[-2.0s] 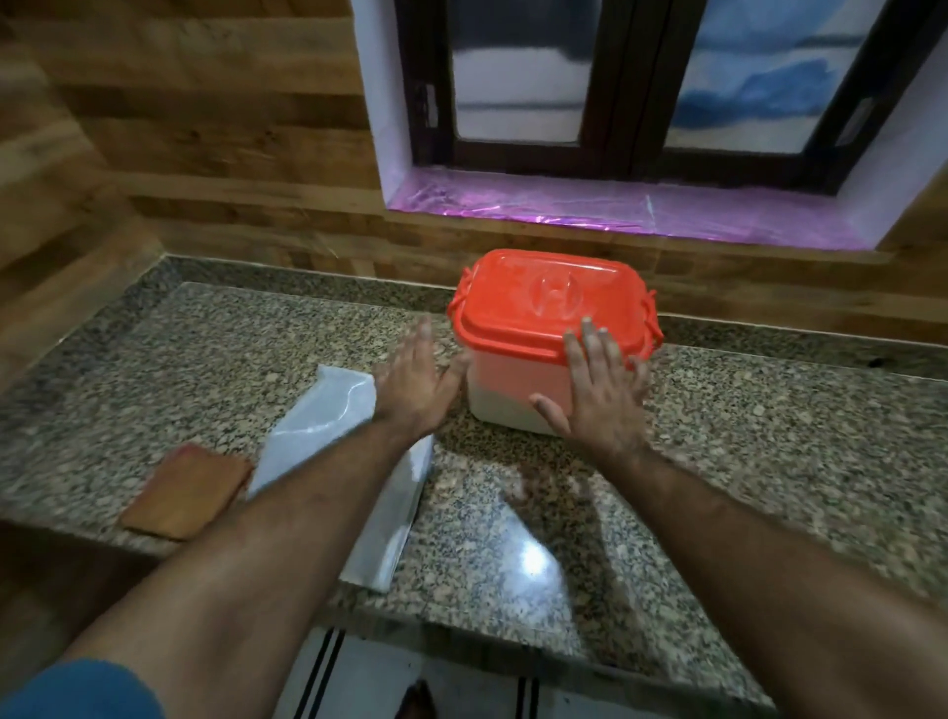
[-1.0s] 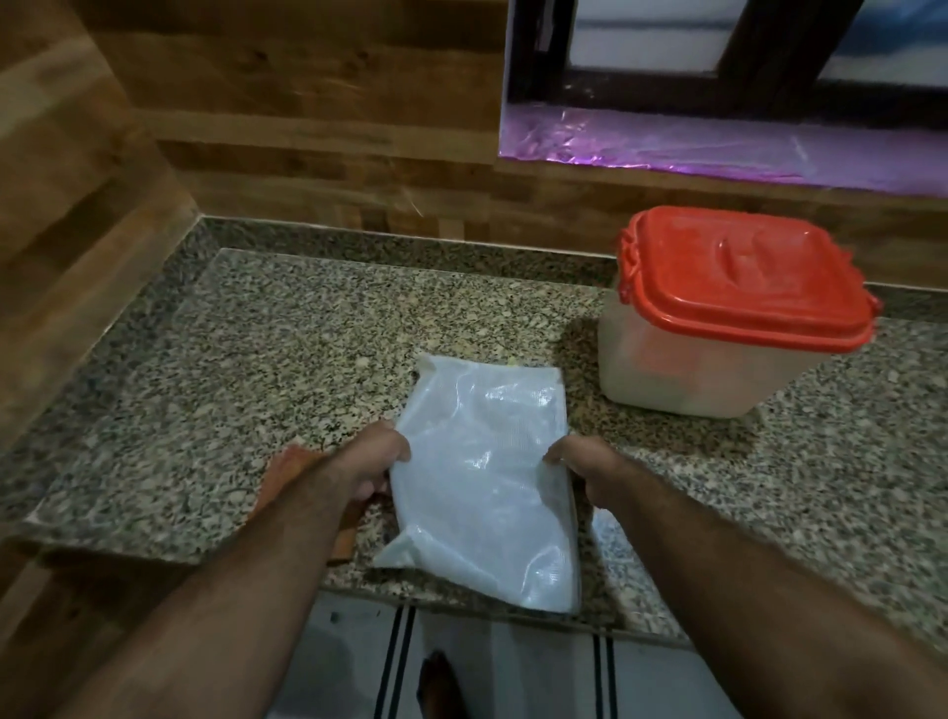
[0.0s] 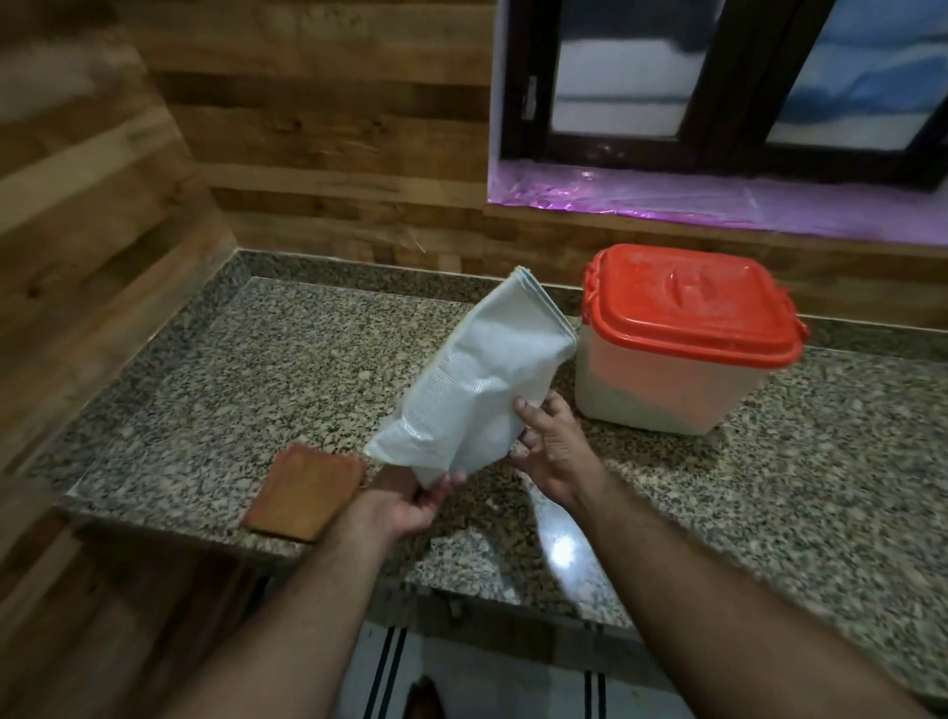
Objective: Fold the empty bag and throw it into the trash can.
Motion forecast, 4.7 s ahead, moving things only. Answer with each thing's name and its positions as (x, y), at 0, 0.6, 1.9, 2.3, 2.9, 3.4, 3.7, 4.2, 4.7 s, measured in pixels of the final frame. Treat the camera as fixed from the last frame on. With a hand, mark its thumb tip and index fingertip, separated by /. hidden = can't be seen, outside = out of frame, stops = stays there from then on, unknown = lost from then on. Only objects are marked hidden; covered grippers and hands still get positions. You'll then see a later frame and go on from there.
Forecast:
white plastic bag: (477, 381) (488, 401) (453, 444) (447, 404) (418, 477) (129, 647) outside outside outside
left hand: (440, 454)/(448, 460) (457, 499)/(474, 486) (426, 483)/(446, 455) (431, 444)/(430, 434) (413, 514)/(349, 416) outside/(103, 636) outside outside outside
right hand: (505, 405)/(518, 387) (490, 411)/(484, 398) (505, 474)/(481, 438) (482, 433)/(490, 385) (439, 466)/(445, 447) (176, 625)/(167, 590) outside outside outside

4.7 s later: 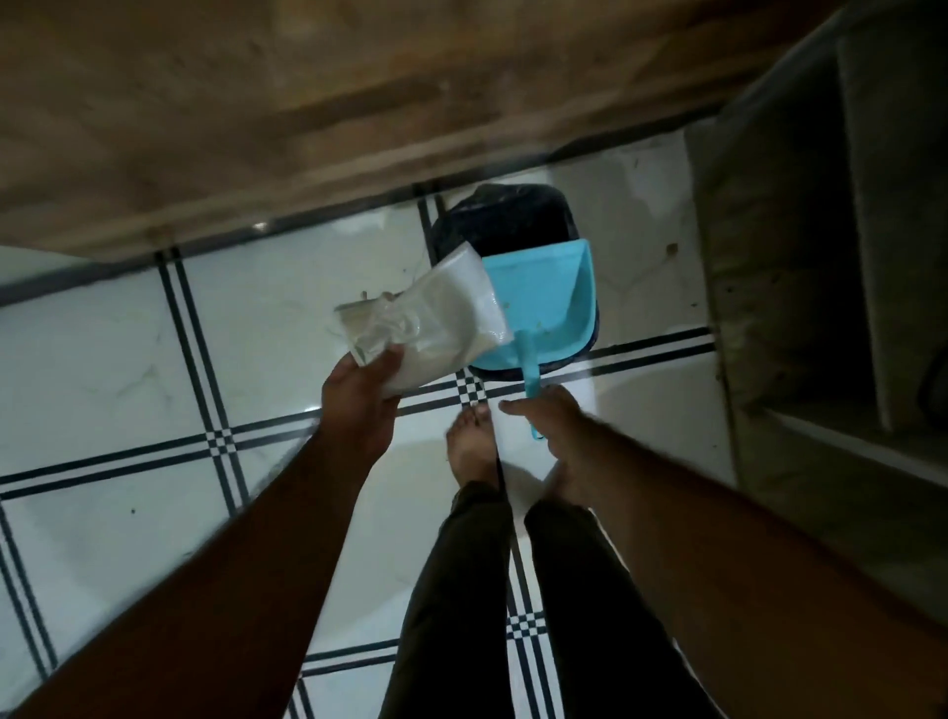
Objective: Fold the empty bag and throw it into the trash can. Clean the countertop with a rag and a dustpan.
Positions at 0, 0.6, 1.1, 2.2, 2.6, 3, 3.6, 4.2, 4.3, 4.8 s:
white plastic bag: (430, 322) (491, 277) (513, 286) stops
blue plastic dustpan: (536, 304) (671, 266) (684, 259) hidden hidden hidden hidden hidden hidden outside
left hand: (402, 351)/(398, 334) (465, 305)/(456, 296) unknown
right hand: (501, 411)/(527, 400) (672, 345)/(675, 367) (684, 354)/(692, 372) unknown

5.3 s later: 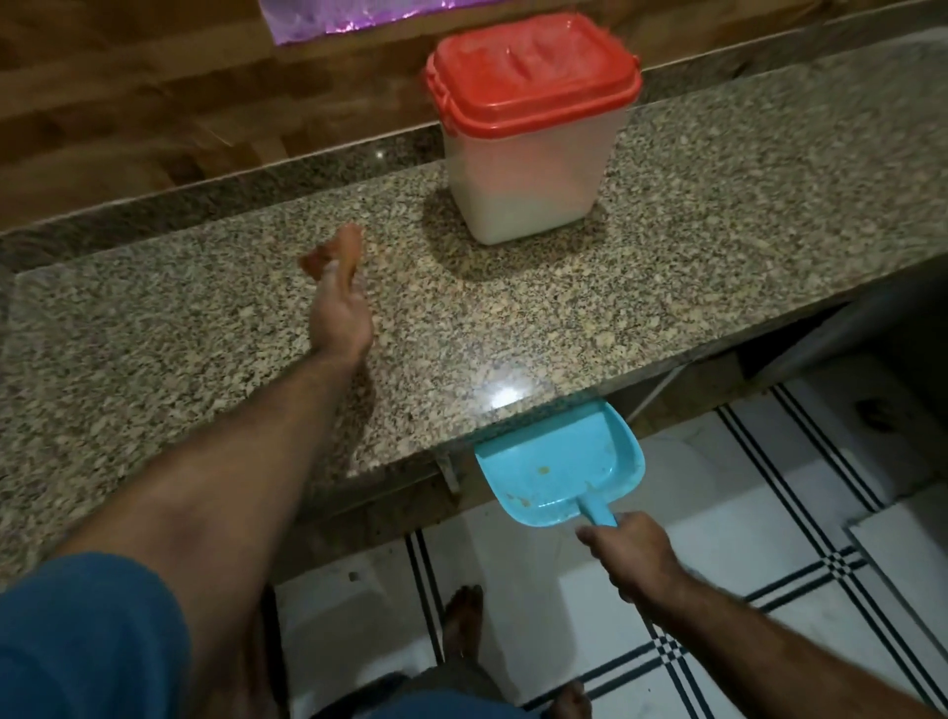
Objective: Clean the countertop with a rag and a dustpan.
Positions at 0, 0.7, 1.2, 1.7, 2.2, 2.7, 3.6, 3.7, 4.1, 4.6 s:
orange rag: (338, 256) (481, 314) (601, 338) (675, 341) (786, 289) (875, 250) (890, 283) (817, 268) (832, 324) (534, 621)
blue plastic dustpan: (560, 463) (594, 427) (645, 432) (757, 413) (843, 365) (868, 325) (887, 388) (882, 395) (865, 409) (687, 575)
left hand: (356, 280)/(339, 256) (444, 303)/(452, 299) (586, 348)/(590, 328) (670, 357)/(682, 325) (789, 305)/(790, 296) (882, 278)/(890, 288) (846, 259)/(842, 264) (782, 252)/(770, 243) (805, 333)/(801, 329) (477, 634)/(485, 603)
right hand: (585, 536)/(596, 549) (616, 501)/(627, 513) (656, 496)/(664, 505) (748, 482)/(754, 490) (820, 440)/(826, 450) (848, 404)/(857, 415) (867, 442)/(867, 447) (874, 451)/(869, 455) (856, 464)/(845, 466) (708, 585)/(723, 588)

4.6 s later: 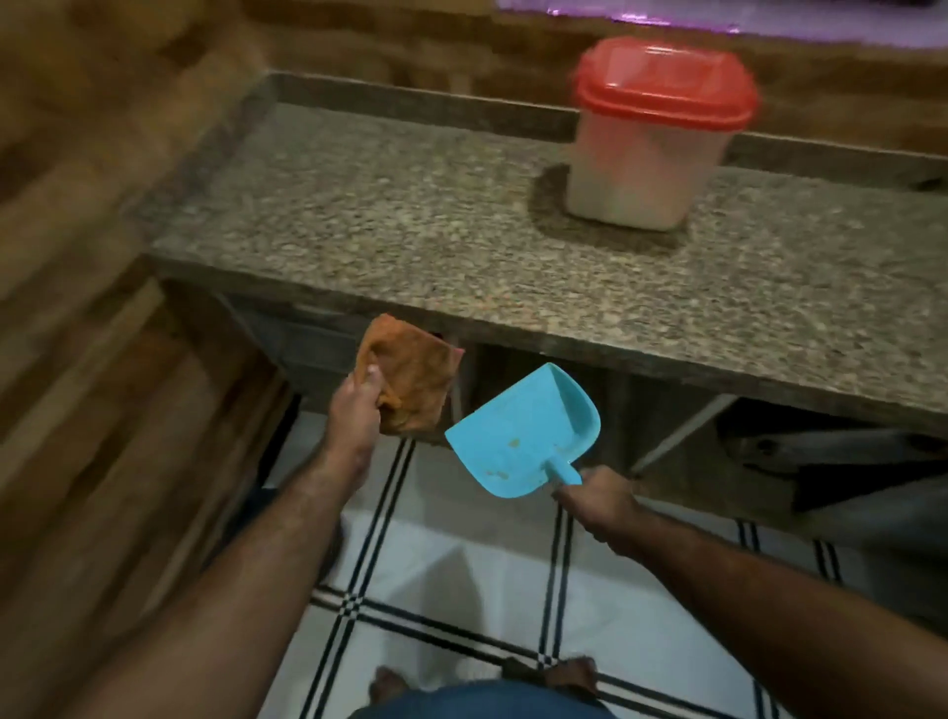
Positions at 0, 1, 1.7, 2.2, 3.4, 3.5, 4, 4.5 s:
orange rag: (409, 374) (123, 581) (148, 567) (181, 587) (189, 569) (174, 544) (276, 254) (364, 232)
blue plastic dustpan: (526, 431) (295, 535) (289, 529) (289, 523) (323, 525) stops
left hand: (376, 365)/(394, 364) (99, 599)/(125, 592) (120, 585)/(141, 579) (158, 602)/(173, 597) (156, 585)/(184, 576) (143, 555)/(170, 543) (297, 296)/(287, 266) (343, 234)/(338, 232)
right hand: (555, 493)/(566, 505) (284, 521)/(279, 524) (280, 525)/(286, 527) (301, 540)/(317, 538) (286, 527)/(292, 532) (259, 497)/(255, 503) (270, 262)/(274, 262) (376, 220)/(374, 220)

